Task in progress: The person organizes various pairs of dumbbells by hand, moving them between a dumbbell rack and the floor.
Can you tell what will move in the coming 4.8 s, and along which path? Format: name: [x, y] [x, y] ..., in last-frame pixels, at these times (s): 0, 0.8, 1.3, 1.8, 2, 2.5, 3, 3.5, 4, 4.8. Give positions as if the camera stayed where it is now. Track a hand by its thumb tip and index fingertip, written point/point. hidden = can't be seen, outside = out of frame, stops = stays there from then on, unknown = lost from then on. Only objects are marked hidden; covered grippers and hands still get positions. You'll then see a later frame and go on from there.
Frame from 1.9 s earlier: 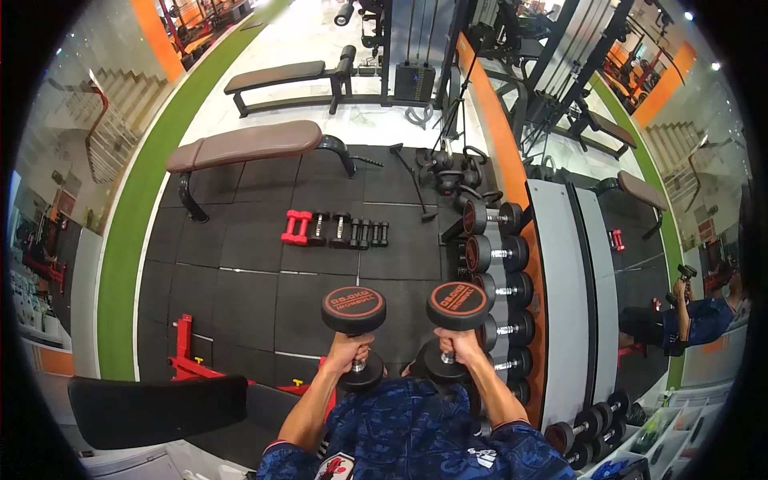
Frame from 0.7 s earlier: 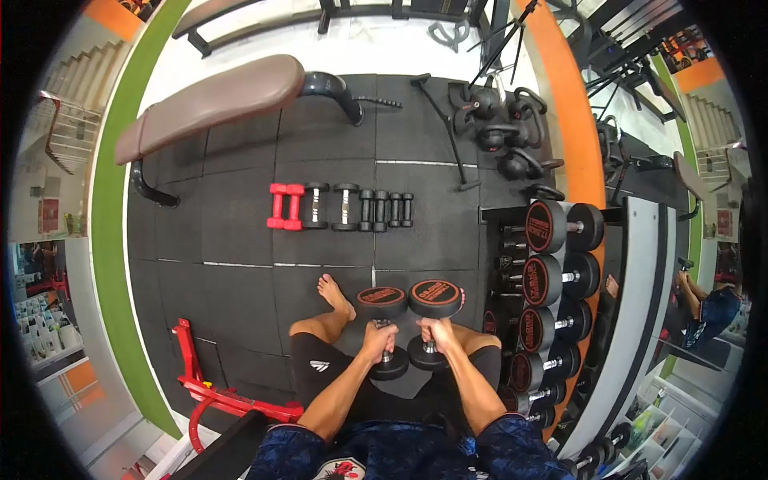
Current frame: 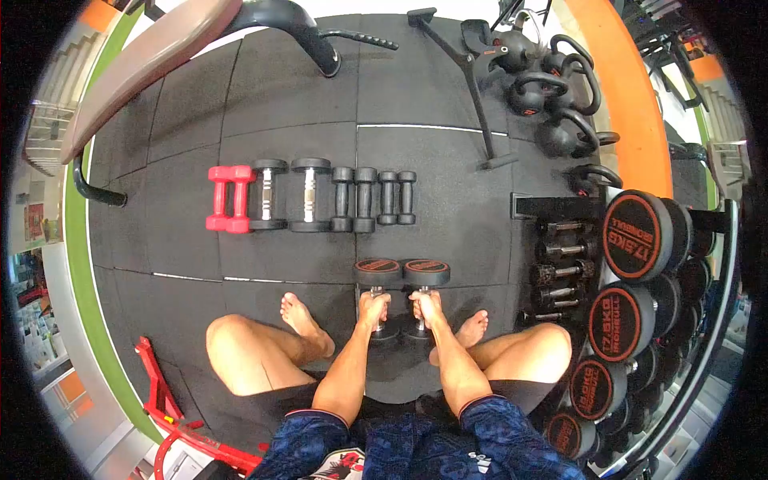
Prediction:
5 kg round black dumbbell: [379, 302] [376, 291] [396, 290] stops
5 kg round black dumbbell: [424, 301] [418, 294] [409, 309] stops
left hand: [389, 297]/[384, 303] [390, 291]/[377, 293] [393, 403]/[390, 385] outside outside unknown
right hand: [411, 296]/[421, 301] [408, 291]/[429, 285] [445, 419]/[459, 393] [585, 479]/[585, 472] outside outside outside outside outside outside

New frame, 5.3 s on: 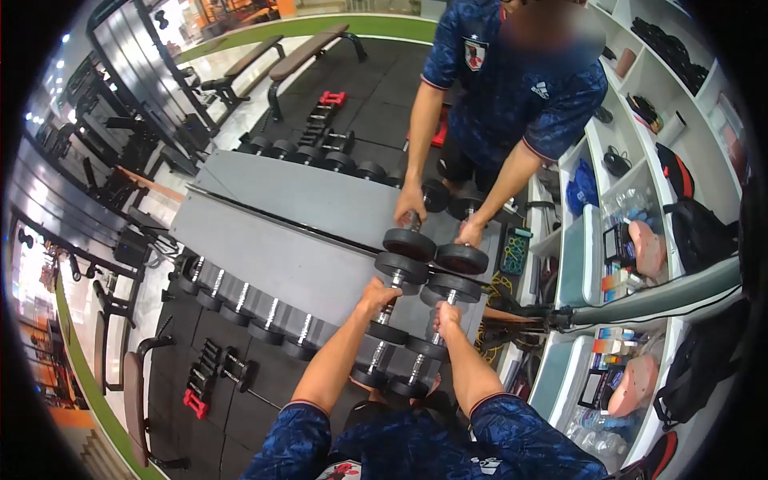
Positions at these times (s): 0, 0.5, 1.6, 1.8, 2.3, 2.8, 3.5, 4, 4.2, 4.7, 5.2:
7.5 kg round black dumbbell: [392, 298] [393, 300] [351, 371] [350, 418] [328, 474] outside [203, 477] [169, 446] [161, 445] [185, 438] [213, 420]
7.5 kg round black dumbbell: [442, 316] [443, 315] [442, 314] [446, 320] [443, 404] [332, 451] [193, 439] [155, 418] [155, 421] [182, 418] [216, 402]
left hand: [397, 293]/[384, 286] [407, 296]/[401, 298] [364, 361]/[352, 368] [355, 405]/[346, 414] [328, 465]/[324, 473] outside [199, 470]/[203, 472] [167, 442]/[168, 443] [160, 440]/[162, 444] [186, 433]/[187, 437] [213, 414]/[213, 417]
right hand: [438, 304]/[439, 309] [438, 305]/[439, 309] [437, 303]/[441, 307] [438, 310]/[446, 315] [431, 395]/[444, 398] [329, 442]/[333, 446] [196, 435]/[192, 428] [158, 420]/[157, 413] [158, 422]/[158, 417] [183, 418]/[183, 420] [215, 402]/[215, 402]

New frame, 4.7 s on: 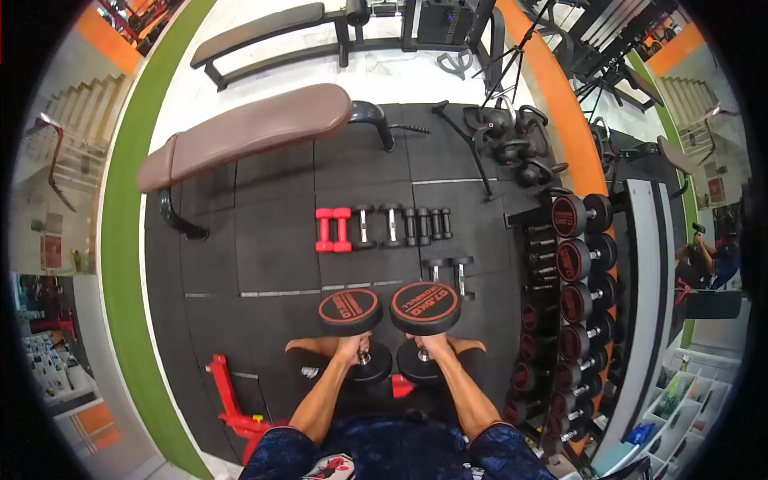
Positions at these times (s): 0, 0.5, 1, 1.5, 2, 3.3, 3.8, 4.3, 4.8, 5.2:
7.5 kg round black dumbbell: [358, 337] [364, 300] [370, 289] stops
7.5 kg round black dumbbell: [424, 334] [407, 298] [403, 286] stops
left hand: [369, 334]/[366, 340] [372, 294]/[369, 298] [375, 283]/[374, 285] [378, 283]/[370, 285] [364, 288]/[365, 292] [359, 351]/[356, 349] [343, 396]/[337, 393] [396, 423]/[386, 420] [417, 339]/[401, 336] [469, 268]/[441, 247]
right hand: [414, 325]/[416, 333] [400, 292]/[402, 293] [397, 279]/[396, 281] [396, 283]/[407, 282] [440, 300]/[441, 295] [506, 409]/[506, 404] [545, 402]/[545, 398] [569, 363]/[567, 358] [560, 309]/[560, 292] [542, 238]/[539, 222]

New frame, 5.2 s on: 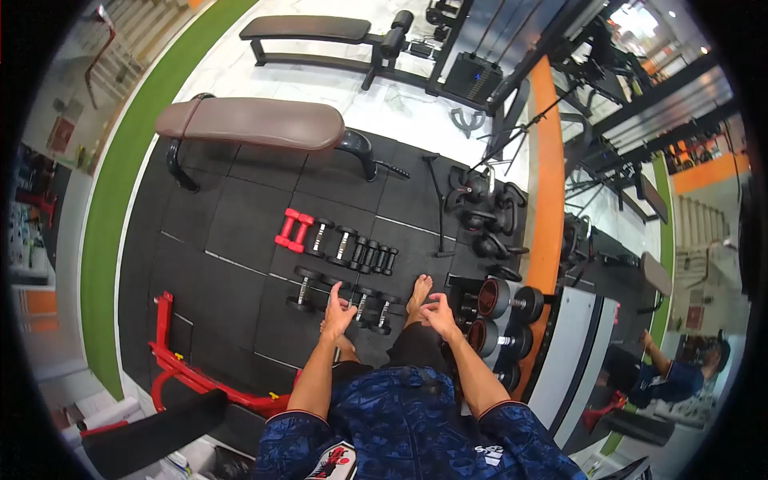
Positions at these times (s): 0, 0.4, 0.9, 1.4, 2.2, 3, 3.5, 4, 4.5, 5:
small black hex dumbbell: [380, 259] [380, 259] [380, 259] [383, 255] [367, 300] [504, 324] [573, 322] stops
small black hex dumbbell: [390, 262] [390, 262] [390, 262] [392, 258] [384, 299] [513, 341] [574, 340] stops
left hand: [354, 308]/[340, 284] [383, 272]/[366, 260] [385, 259]/[376, 253] [385, 259]/[378, 253] [374, 296]/[374, 295] [518, 332]/[516, 327] [581, 330]/[584, 318] [585, 327]/[590, 319] [583, 326]/[590, 317] [512, 320]/[516, 312]
right hand: [425, 311]/[432, 297] [422, 272]/[425, 268] [394, 265]/[398, 264] [387, 263]/[394, 260] [379, 291]/[378, 296] [518, 338]/[514, 336] [579, 335]/[579, 335] [581, 329]/[581, 335] [579, 336]/[579, 341] [499, 364]/[512, 361]

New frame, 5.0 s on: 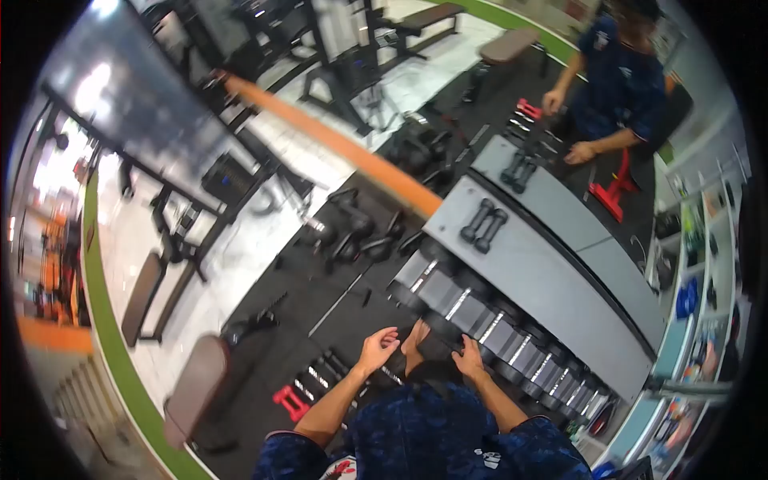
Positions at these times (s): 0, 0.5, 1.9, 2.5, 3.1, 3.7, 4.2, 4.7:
medium black hex dumbbell: [335, 364] [335, 364] [335, 364] [329, 364] [332, 405] [332, 461] [465, 428] [511, 366]
medium black hex dumbbell: [337, 360] [337, 360] [337, 360] [335, 359] [338, 397] [352, 460] [496, 431] [536, 374]
left hand: [398, 341]/[396, 328] [318, 431]/[311, 426] [321, 383]/[316, 383] [332, 368]/[327, 369] [325, 404]/[326, 405] [326, 476]/[325, 466] [471, 444]/[464, 430] [524, 374]/[512, 359]
right hand: [454, 352]/[464, 333] [381, 386]/[380, 374] [330, 369]/[332, 362] [332, 364]/[335, 355] [328, 398]/[333, 397] [339, 465]/[342, 464] [484, 433]/[482, 429] [533, 374]/[533, 360]

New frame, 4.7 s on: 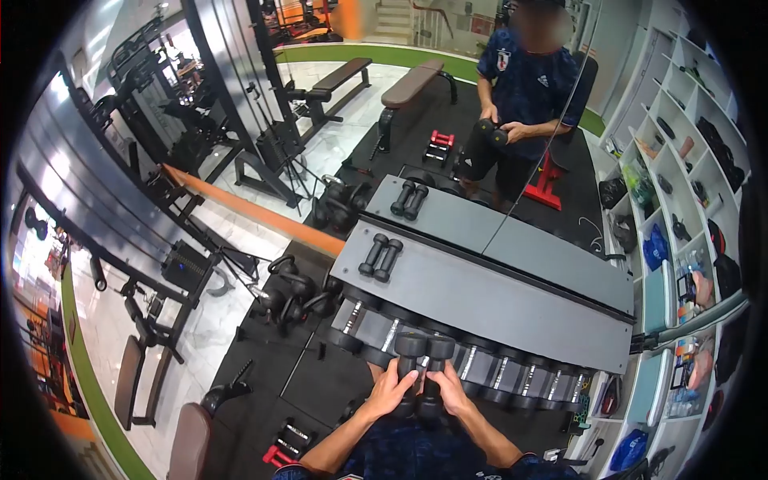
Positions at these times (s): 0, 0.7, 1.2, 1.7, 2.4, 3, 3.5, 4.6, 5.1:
medium black hex dumbbell: [408, 370] [407, 274] [406, 267] stops
medium black hex dumbbell: [437, 372] [426, 281] [424, 271] stops
left hand: [415, 373]/[405, 362] [413, 274]/[406, 272] [414, 265]/[404, 262] [414, 263]/[403, 260] [412, 266]/[401, 252] [386, 321]/[388, 304] [395, 366]/[385, 353] outside outside
right hand: [430, 372]/[428, 360] [420, 280]/[426, 277] [417, 268]/[427, 266] [418, 269]/[429, 268] [417, 269]/[428, 271] [432, 345]/[449, 340] [454, 358]/[455, 352] [376, 463]/[372, 456] [340, 465]/[336, 459]

